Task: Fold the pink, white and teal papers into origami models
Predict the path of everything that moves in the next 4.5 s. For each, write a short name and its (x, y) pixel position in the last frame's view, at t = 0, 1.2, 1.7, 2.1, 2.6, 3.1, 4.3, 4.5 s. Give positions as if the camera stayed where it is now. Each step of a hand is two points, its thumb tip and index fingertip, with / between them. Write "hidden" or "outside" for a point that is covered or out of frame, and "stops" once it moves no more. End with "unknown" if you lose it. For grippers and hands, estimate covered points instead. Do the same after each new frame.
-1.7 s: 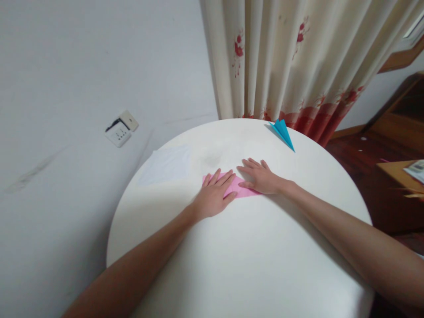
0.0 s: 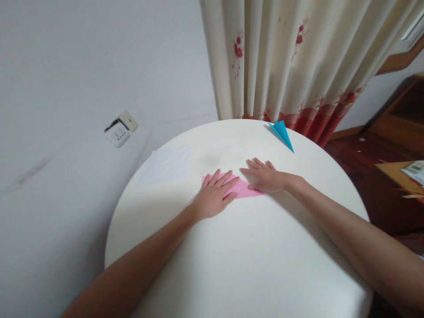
pink origami paper: (236, 187) (236, 187) (236, 189) (235, 188) (235, 188) (233, 188) (235, 176) (235, 172)
right hand: (250, 188)/(240, 169) (239, 181)/(240, 166) (238, 183)/(240, 166) (239, 184)/(240, 166) (239, 183)/(239, 168) (242, 185)/(238, 181) (243, 169)/(246, 173) (243, 166)/(246, 171)

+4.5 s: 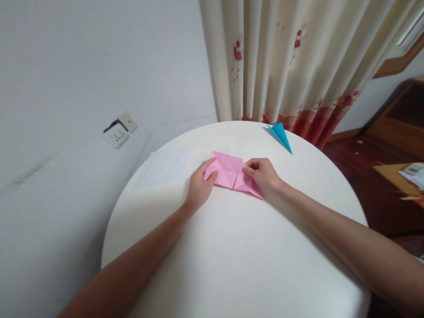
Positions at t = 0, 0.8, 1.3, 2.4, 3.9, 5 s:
pink origami paper: (234, 173) (235, 172) (235, 183) (233, 197) (250, 173) (232, 205)
left hand: (215, 171)/(216, 159) (223, 174)/(221, 166) (230, 180)/(230, 182) (233, 184)/(228, 197) (220, 173)/(222, 183) (234, 189)/(229, 199)
right hand: (242, 168)/(245, 172) (241, 161)/(246, 166) (234, 170)/(242, 174) (231, 175)/(234, 179) (253, 154)/(255, 157) (228, 182)/(231, 184)

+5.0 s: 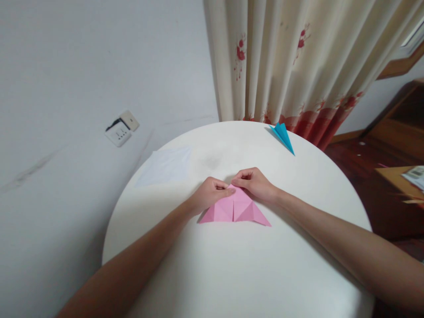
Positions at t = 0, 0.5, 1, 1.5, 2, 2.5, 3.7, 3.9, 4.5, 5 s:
pink origami paper: (234, 207) (229, 193) (222, 182) (219, 176) (223, 181) (233, 175) (232, 172) (231, 170) (236, 172) (236, 176)
left hand: (236, 190)/(231, 200) (230, 179)/(226, 187) (219, 170)/(217, 175) (213, 165)/(212, 170) (222, 169)/(221, 174) (233, 189)/(227, 165) (221, 171)/(222, 163) (220, 170)/(221, 162) (224, 173)/(223, 160) (227, 175)/(222, 162)
right hand: (230, 183)/(234, 185) (232, 179)/(241, 187) (239, 171)/(249, 180) (247, 160)/(251, 171) (238, 173)/(237, 171) (248, 165)/(245, 166) (244, 169)/(244, 156) (239, 171)/(239, 164) (235, 176)/(236, 180) (239, 178)/(238, 176)

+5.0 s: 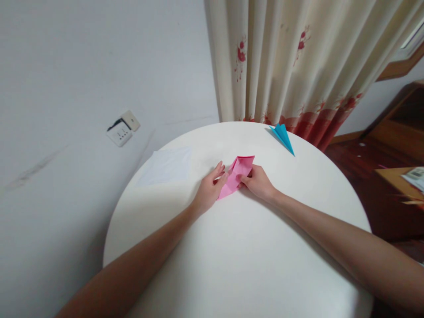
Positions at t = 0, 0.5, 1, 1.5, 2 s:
pink origami paper: (236, 176) (228, 181) (229, 179) (233, 183) (232, 184)
left hand: (228, 174)/(223, 162) (224, 173)/(227, 180) (227, 176)/(232, 171) (232, 178)/(235, 165) (226, 175)/(231, 165)
right hand: (239, 177)/(238, 176) (234, 179)/(232, 176) (228, 186)/(226, 185) (234, 186)/(233, 187) (239, 185)/(235, 184)

